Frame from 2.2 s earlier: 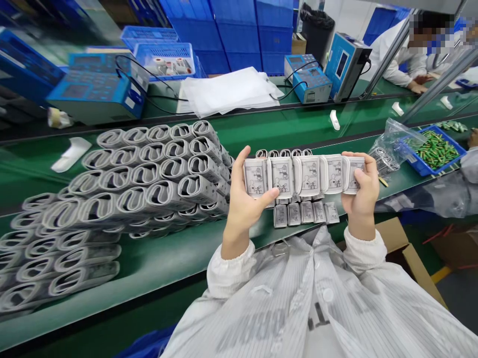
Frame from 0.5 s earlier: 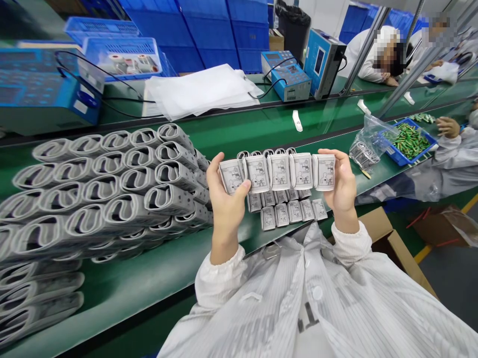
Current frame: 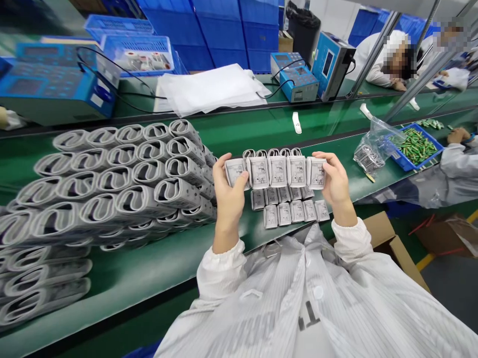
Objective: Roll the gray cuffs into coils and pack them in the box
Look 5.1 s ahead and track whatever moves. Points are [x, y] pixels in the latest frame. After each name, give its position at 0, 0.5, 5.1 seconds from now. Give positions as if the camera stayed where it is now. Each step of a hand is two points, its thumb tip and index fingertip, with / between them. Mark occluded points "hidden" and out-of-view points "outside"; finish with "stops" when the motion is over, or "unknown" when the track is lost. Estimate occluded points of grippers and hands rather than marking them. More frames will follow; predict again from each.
row of five coiled gray cuffs: [283, 195] [283, 195] [292, 187]
left hand: [247, 172]/[229, 156] [254, 176]/[249, 170] [242, 194]/[234, 173]
right hand: [321, 162]/[317, 159] [300, 171]/[303, 168] unknown

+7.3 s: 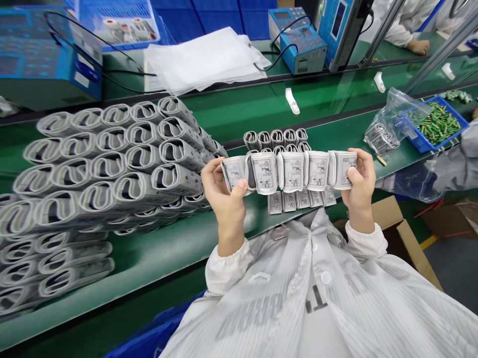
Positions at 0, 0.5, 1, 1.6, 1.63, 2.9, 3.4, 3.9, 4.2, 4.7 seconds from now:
row of five coiled gray cuffs: [291, 172] [288, 170] [288, 171] [283, 164] stops
row of five coiled gray cuffs: [302, 200] [302, 200] [302, 200] [304, 198] [304, 197] [312, 183] [313, 184] [313, 188] stops
right hand: [347, 168]/[348, 152] [352, 167]/[339, 152] [342, 170]/[338, 157] [326, 208]/[327, 185] [326, 206]/[327, 185] [336, 203]/[363, 167] [338, 204]/[366, 170] [342, 207]/[372, 174] [341, 211]/[372, 175] [341, 212]/[371, 175]

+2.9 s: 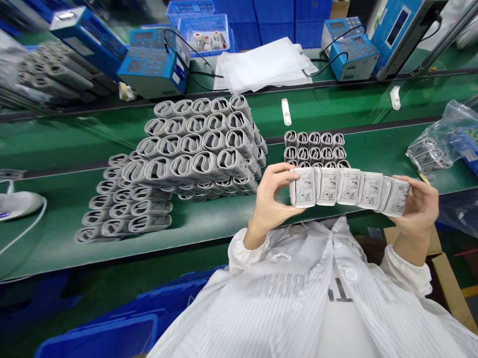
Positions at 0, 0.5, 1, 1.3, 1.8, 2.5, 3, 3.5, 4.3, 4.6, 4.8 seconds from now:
row of five coiled gray cuffs: [349, 188] [349, 189] [351, 193] [349, 193] [348, 193] [346, 193] [346, 193] [342, 193] [307, 183] stops
block of about twenty coiled gray cuffs: [190, 139] [190, 139] [190, 139] [190, 139] [190, 139] [190, 139] [190, 139] [190, 139] [190, 139] [198, 136] [201, 135]
left hand: [312, 203]/[299, 177] [310, 204]/[295, 181] [307, 202]/[292, 182] [303, 201]/[292, 182] [302, 199]/[290, 180] [300, 199]/[289, 179] [299, 198]/[289, 178] [302, 203]/[293, 176] [214, 193]/[181, 193] [197, 161]/[158, 175] [198, 159]/[155, 172]
right hand: [368, 213]/[408, 182] [370, 216]/[412, 186] [376, 219]/[420, 190] [375, 223]/[420, 192] [376, 223]/[420, 191] [375, 226]/[419, 193] [378, 225]/[418, 194] [373, 221]/[409, 190] [248, 112]/[241, 101] [185, 89]/[181, 91] [192, 90]/[189, 98]

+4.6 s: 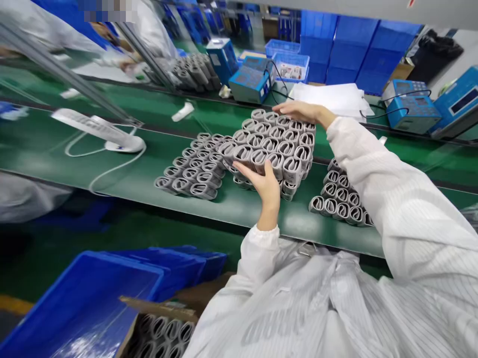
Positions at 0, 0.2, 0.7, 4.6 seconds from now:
block of about twenty coiled gray cuffs: [272, 142] [274, 142] [289, 133] [335, 175]
left hand: [265, 160]/[233, 160] [265, 159]/[233, 158] [291, 153]/[247, 144] [236, 197]/[227, 183]
right hand: [281, 109]/[275, 109] [283, 111]/[276, 114] [311, 119]/[296, 113] [387, 218]/[391, 209]

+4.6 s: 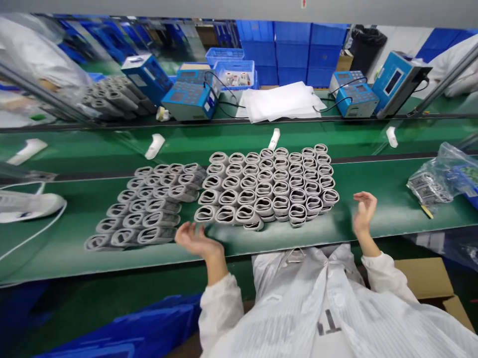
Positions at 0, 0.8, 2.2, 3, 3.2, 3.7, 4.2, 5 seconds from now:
left hand: [196, 228]/[184, 216] [223, 218]/[203, 221] [173, 182]/[164, 168] [163, 218]/[133, 196] [167, 221]/[141, 206] [148, 230]/[121, 220] [147, 222]/[118, 217] [134, 234]/[134, 230]
right hand: [355, 200]/[357, 190] [290, 234]/[283, 234] [273, 243]/[273, 244] [171, 173]/[165, 163] [175, 182]/[152, 166] [145, 180]/[125, 174] [175, 180]/[162, 166] [157, 214]/[133, 221]

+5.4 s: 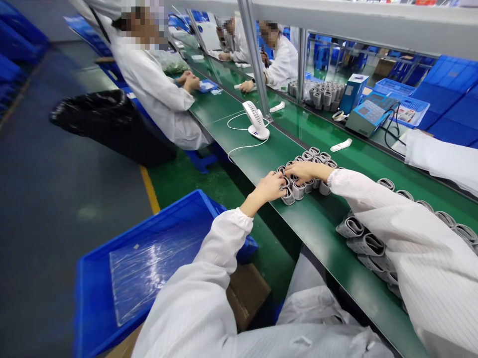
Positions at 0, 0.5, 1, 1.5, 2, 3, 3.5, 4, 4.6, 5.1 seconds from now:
coiled gray cuff: [287, 195] [287, 206] [291, 206] [300, 208] [300, 208] hidden hidden hidden hidden hidden
coiled gray cuff: [298, 190] [298, 186] [297, 187] [321, 204] [310, 210] [319, 200] [317, 196] stops
left hand: [286, 190]/[285, 189] [282, 201]/[280, 201] [283, 203]/[281, 203] [302, 216]/[305, 212] [308, 218]/[306, 202] [319, 211]/[322, 201] [320, 203]/[318, 186] [321, 200]/[317, 187] [318, 197]/[319, 183] [326, 198]/[325, 178]
right hand: [296, 184]/[289, 180] [297, 180]/[291, 179] [294, 187]/[287, 181] [326, 210]/[314, 201] [313, 223]/[309, 204] [336, 186]/[326, 177] [334, 193]/[324, 183] [327, 196]/[321, 186] [335, 194]/[319, 170] [333, 187]/[323, 167]

